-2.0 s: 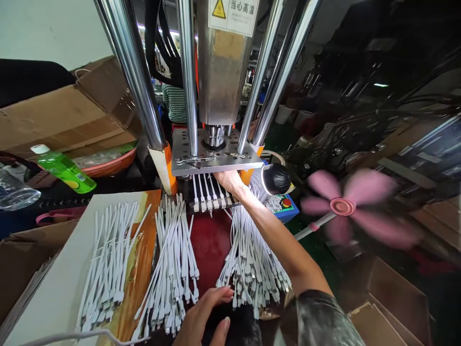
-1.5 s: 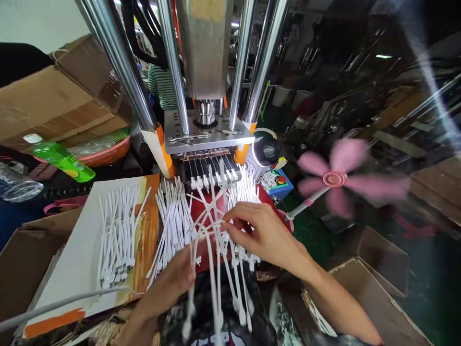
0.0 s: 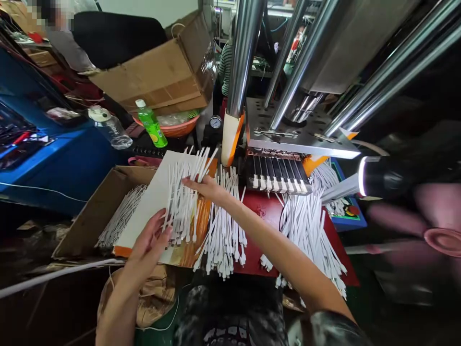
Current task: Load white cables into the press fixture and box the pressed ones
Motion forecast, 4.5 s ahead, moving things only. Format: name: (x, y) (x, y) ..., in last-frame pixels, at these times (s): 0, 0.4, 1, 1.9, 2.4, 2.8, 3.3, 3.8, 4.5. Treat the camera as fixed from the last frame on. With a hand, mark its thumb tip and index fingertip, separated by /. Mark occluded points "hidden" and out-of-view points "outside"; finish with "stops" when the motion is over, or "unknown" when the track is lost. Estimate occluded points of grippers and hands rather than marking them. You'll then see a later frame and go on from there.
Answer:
pair of white cables: hidden hidden (254, 280) (272, 253) (283, 246) (285, 249) (268, 233) (266, 170) (263, 166)
right hand: (188, 182)/(191, 190) (251, 238)/(249, 243) (268, 293)/(271, 303) (273, 304)/(271, 306) (276, 250)/(270, 264) (282, 249)/(269, 243) (255, 248)/(259, 258) (265, 163)/(273, 174) (262, 160)/(264, 162)

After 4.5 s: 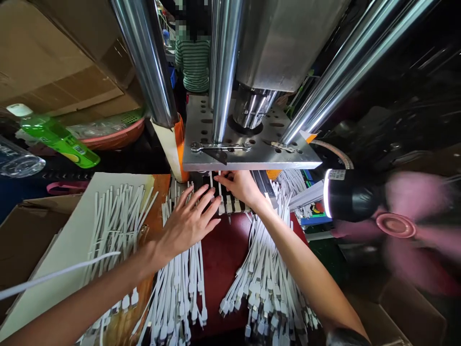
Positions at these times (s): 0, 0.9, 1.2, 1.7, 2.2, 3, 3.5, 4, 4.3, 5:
pair of white cables: hidden hidden hidden (211, 300) (228, 308) (212, 276) (233, 190) (232, 183) (231, 180) (230, 192)
left hand: (216, 216)/(222, 201) (179, 243)/(169, 252) (170, 251)/(159, 266) (217, 317)/(220, 336) (228, 299)/(233, 296) (213, 226)/(215, 230) (217, 183)/(219, 169) (232, 215)/(236, 198) (238, 217)/(236, 196) (226, 169)/(228, 172)
right hand: (216, 175)/(219, 176) (267, 255)/(278, 271) (275, 256)/(279, 272) outside (220, 320)/(218, 336) (212, 336)/outside (228, 179)/(238, 190) (231, 176)/(232, 179) (245, 185)/(238, 182) unknown

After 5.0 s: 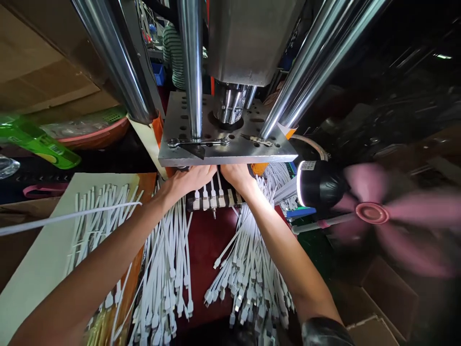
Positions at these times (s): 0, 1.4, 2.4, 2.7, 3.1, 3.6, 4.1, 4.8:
pair of white cables: (216, 186) (216, 176) stops
pair of white cables: hidden (221, 306) (218, 294) (224, 241) (236, 182) (234, 177) (235, 178) (234, 171)
left hand: (210, 164)/(214, 167) (227, 309)/(222, 331) (216, 260)/(216, 266) (212, 192)/(211, 198) (219, 182)/(221, 169) (226, 202)/(235, 189) (225, 204)/(236, 193) (241, 199)/(237, 180)

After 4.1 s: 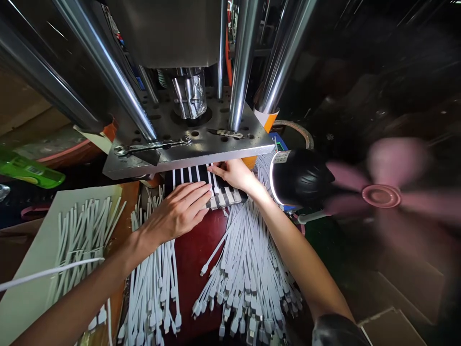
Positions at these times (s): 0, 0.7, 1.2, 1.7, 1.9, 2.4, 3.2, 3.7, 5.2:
pair of white cables: hidden hidden hidden hidden hidden (190, 305) (212, 294) (206, 297) (228, 177)
left hand: (204, 208)/(216, 195) (221, 201)/(218, 181) (210, 157)/(210, 161) (150, 260)/(144, 278) (154, 259)/(145, 275) (185, 311)/(187, 301) (212, 286)/(216, 290) (205, 293)/(210, 301) (232, 206)/(233, 190)
right hand: (205, 165)/(215, 172) (226, 185)/(214, 177) (216, 147)/(209, 142) (247, 253)/(249, 267) (239, 279)/(248, 299) outside (202, 302)/(207, 316) (196, 307)/(198, 318) unknown

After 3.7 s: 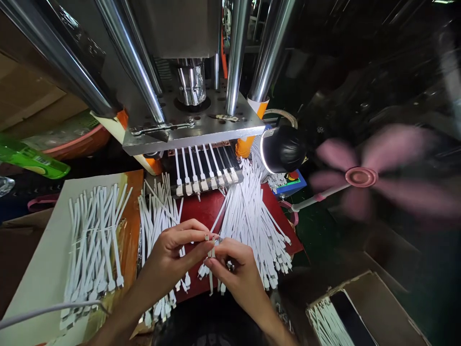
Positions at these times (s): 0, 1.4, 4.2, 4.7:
pair of white cables: (212, 255) (228, 160) (229, 167) (229, 167)
left hand: (213, 241)/(218, 246) (231, 184)/(232, 171) unknown

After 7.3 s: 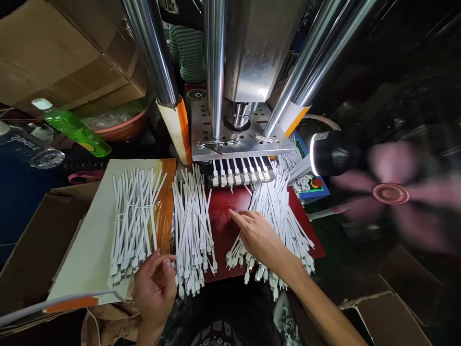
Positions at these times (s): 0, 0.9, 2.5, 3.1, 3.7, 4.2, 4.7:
pair of white cables: (247, 167) (247, 167) (247, 167) (247, 167) (247, 167) (247, 167) (242, 158)
pair of white cables: (261, 166) (261, 166) (261, 166) (261, 166) (261, 166) (261, 166) (255, 152)
left hand: (169, 259)/(173, 259) (171, 258)/(174, 258) (171, 258)/(166, 255) (174, 263)/(172, 257) (178, 242)/(180, 230) (180, 246)/(177, 236) (184, 253)/(182, 242)
right hand: (243, 226)/(229, 213) (238, 236)/(222, 216) (307, 210)/(305, 213) (307, 210)/(309, 216) unknown

